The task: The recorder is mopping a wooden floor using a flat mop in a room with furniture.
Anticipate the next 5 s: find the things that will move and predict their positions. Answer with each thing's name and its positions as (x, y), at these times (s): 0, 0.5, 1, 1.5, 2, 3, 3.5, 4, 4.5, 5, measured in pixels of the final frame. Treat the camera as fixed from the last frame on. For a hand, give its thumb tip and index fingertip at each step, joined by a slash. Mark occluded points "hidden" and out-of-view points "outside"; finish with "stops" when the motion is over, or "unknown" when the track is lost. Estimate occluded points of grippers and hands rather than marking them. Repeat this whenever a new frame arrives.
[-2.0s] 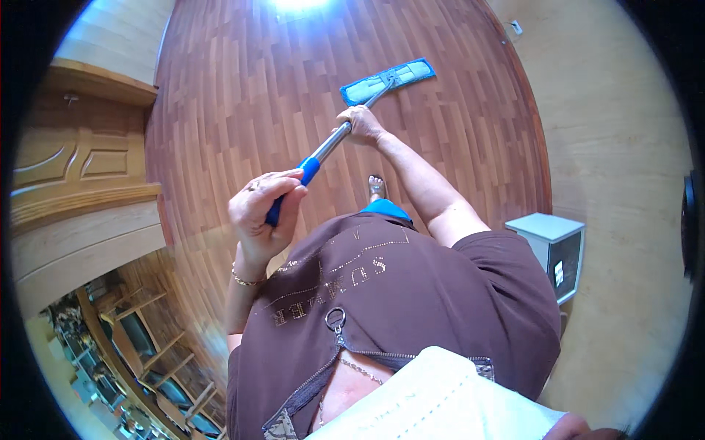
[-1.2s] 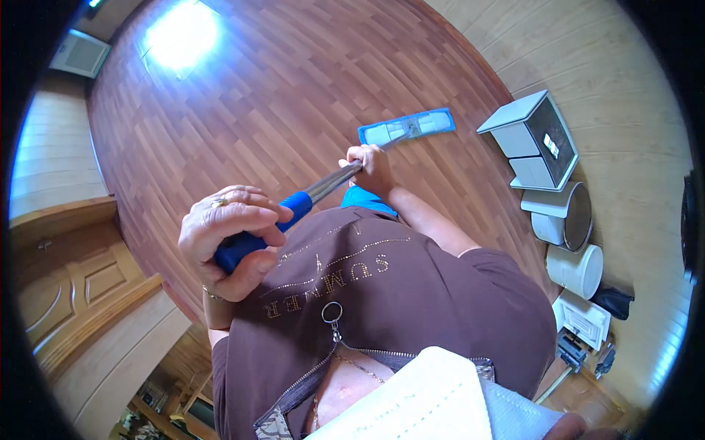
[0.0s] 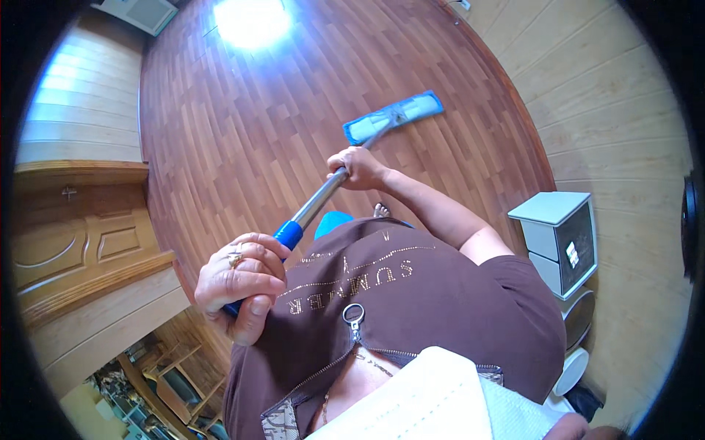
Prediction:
blue flat mop with metal handle: (335, 181) (309, 101) (380, 63) (438, 98) (447, 75) outside (322, 5) outside outside outside
left hand: (268, 300)/(277, 285) (284, 143)/(279, 139) (332, 67)/(329, 60) (394, 59)/(392, 63) (412, 32)/(409, 34) outside outside outside unknown
right hand: (329, 179)/(341, 173) (300, 116)/(314, 112) (371, 81)/(383, 84) (435, 116)/(445, 125) (444, 99)/(455, 105) (358, 24)/(356, 23) (322, 51)/(317, 49) outside outside outside

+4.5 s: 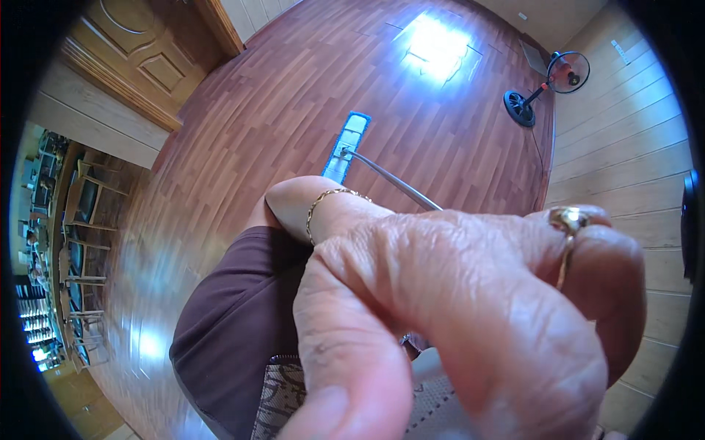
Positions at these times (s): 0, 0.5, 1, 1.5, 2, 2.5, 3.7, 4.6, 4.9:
blue flat mop with metal handle: (402, 186) (399, 181) (379, 172) (401, 210) (449, 238) (508, 232) (552, 228) (426, 93) (366, 87)
left hand: (437, 379)/(590, 313) (333, 422)/(590, 382) (393, 321)/(583, 223) (399, 221)/(400, 215) (439, 225)/(430, 221) (469, 210)/(465, 213) (529, 227)/(530, 225) (407, 101)/(406, 102) (352, 100)/(345, 103)
right hand: (466, 273)/(469, 248) (486, 282)/(485, 261) (489, 299)/(485, 281) (470, 308)/(469, 296) (503, 315)/(507, 307) (572, 281)/(574, 276) (587, 311)/(587, 301) (484, 105)/(486, 101) (427, 81)/(426, 77)

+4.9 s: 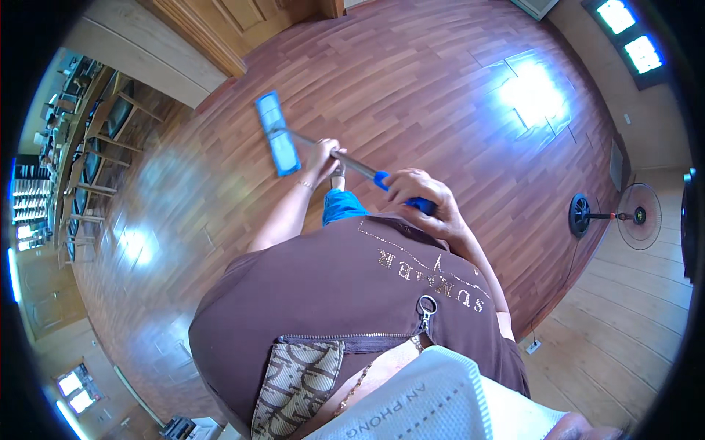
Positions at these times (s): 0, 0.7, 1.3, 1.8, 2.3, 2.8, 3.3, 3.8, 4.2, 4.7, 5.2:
blue flat mop with metal handle: (344, 159) (255, 52) (322, 43) (349, 44) (317, 23) (243, 26) (179, 76) (201, 59) (255, 37) (314, 28) (356, 7)
left hand: (345, 151)/(334, 153) (280, 77)/(271, 81) (360, 92)/(358, 91) (374, 83)/(379, 83) (338, 43)/(340, 44) (273, 42)/(263, 47) (207, 89)/(200, 96) (235, 79)/(226, 85) (295, 64)/(283, 68) (337, 53)/(328, 54) (367, 29)/(363, 31)
right hand: (398, 211)/(400, 203) (276, 14)/(271, 13) outside/(254, 7) (294, 5)/(301, 21) (289, 17)/(291, 11) (237, 2)/(236, 0) (165, 56)/(172, 53) (177, 30)/(187, 30) (195, 25)/(222, 16) (290, 16)/(305, 16) outside

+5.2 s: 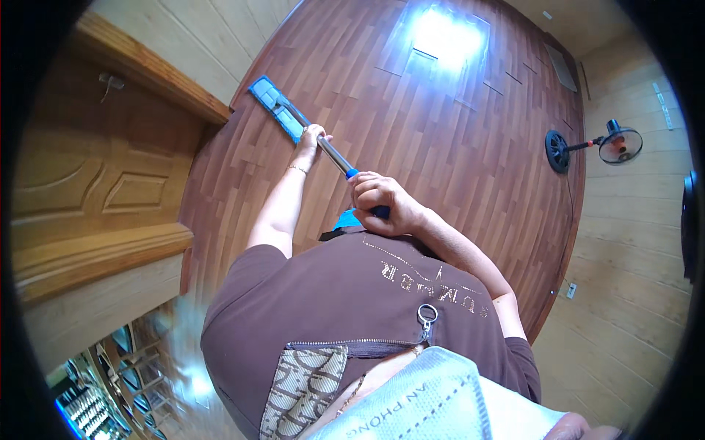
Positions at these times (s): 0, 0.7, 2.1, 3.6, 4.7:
blue flat mop with metal handle: (326, 145) (435, 134) (410, 195) (508, 349) (598, 242)
left hand: (325, 133)/(322, 138) (431, 141)/(430, 135) (407, 188)/(396, 186) (484, 329)/(488, 327) (537, 243)/(546, 227)
right hand: (361, 218)/(369, 216) (440, 205)/(449, 212) (502, 313)/(501, 299) outside (589, 291)/(589, 292)

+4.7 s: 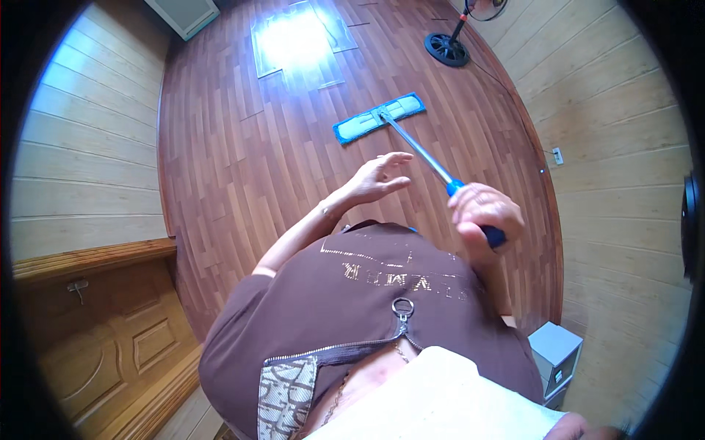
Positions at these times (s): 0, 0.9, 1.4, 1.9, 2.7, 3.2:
blue flat mop with metal handle: (416, 147) (401, 91) (423, 98) (489, 198) (542, 243) (555, 189)
left hand: (406, 187)/(412, 158) (434, 110)/(427, 104) (463, 121)/(457, 118) (521, 248)/(520, 234) (559, 276)/(565, 276) (589, 230)/(597, 229)
right hand: (453, 230)/(466, 225) (376, 105)/(386, 105) (392, 110)/(400, 108) (447, 191)/(453, 194) (514, 228)/(519, 237) (518, 178)/(521, 184)

